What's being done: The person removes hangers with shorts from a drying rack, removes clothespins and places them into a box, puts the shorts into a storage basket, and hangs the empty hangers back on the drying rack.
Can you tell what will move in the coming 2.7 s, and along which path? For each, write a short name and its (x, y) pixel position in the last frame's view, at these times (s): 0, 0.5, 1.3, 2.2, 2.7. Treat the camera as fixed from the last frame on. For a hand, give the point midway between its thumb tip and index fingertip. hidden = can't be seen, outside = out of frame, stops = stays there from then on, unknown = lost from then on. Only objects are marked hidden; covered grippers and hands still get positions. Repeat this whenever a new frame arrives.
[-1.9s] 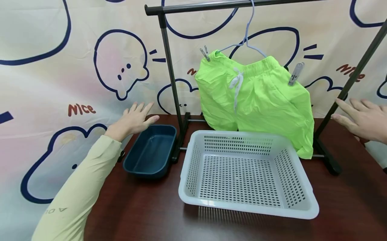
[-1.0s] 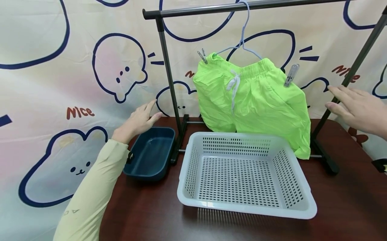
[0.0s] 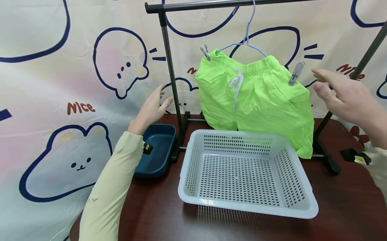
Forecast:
left hand: (165, 91) (168, 86) (167, 77) (170, 78) (170, 80)
right hand: (311, 75) (301, 75) (290, 82) (292, 88) (290, 87)

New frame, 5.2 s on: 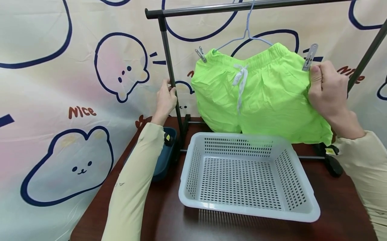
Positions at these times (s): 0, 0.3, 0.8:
gray clothespin: (310, 58) (313, 54) (318, 52)
right hand: (309, 69) (312, 67) (316, 65)

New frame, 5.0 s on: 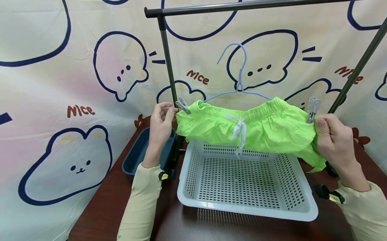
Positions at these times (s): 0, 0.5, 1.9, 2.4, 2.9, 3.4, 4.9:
neon green shorts: (252, 129) (250, 132) (251, 136) (251, 139) stops
light blue wire hanger: (239, 86) (237, 91) (238, 95) (238, 99) (239, 98) (240, 98) (235, 103)
gray clothespin: (183, 106) (180, 114) (182, 120) (184, 122) (185, 123) (185, 124) (181, 119)
gray clothespin: (313, 110) (310, 111) (307, 114) stops
left hand: (169, 106) (169, 110) (175, 114) (175, 118) (175, 120) (174, 120) (169, 118)
right hand: (312, 120) (310, 121) (307, 125) (306, 128) (308, 127) stops

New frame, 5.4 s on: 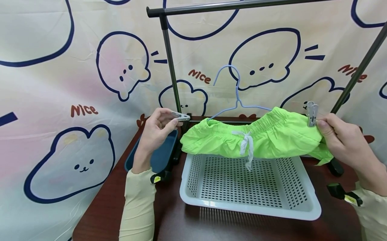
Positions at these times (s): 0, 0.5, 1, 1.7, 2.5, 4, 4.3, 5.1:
gray clothespin: (181, 117) (173, 119) (173, 117) (170, 119) (165, 122) (164, 133) (164, 137) (160, 141)
left hand: (171, 118) (164, 119) (164, 120) (162, 119) (160, 122) (158, 132) (157, 135) (155, 137)

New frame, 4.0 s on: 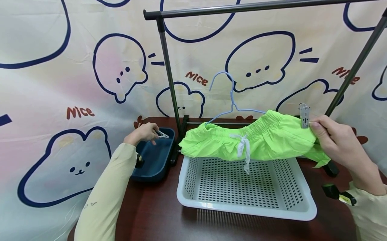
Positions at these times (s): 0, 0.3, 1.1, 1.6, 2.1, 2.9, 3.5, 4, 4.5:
gray clothespin: (161, 135) (161, 139) (157, 143) (154, 147) stops
left hand: (155, 134) (154, 137) (152, 139) (154, 133) (156, 124) (168, 114) (177, 110) (180, 106) (194, 105)

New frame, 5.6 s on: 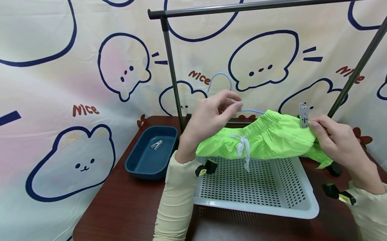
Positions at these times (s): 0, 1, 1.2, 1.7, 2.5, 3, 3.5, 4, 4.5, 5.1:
neon green shorts: (252, 140) (260, 143) (264, 147) (239, 142) (238, 143) (238, 143) (234, 143) (260, 152) stops
light blue wire hanger: (230, 87) (229, 108) (228, 108) (226, 111) stops
gray clothespin: (304, 115) (302, 117) (301, 117) (299, 119) (297, 119) (296, 121) (291, 123) (287, 121) (281, 122) (277, 129)
left hand: (237, 105) (277, 110) (286, 114) (294, 114) (298, 116) (295, 121) (289, 122) (281, 119) (275, 120) (268, 131)
right hand: (305, 124) (303, 125) (301, 125) (300, 128) stops

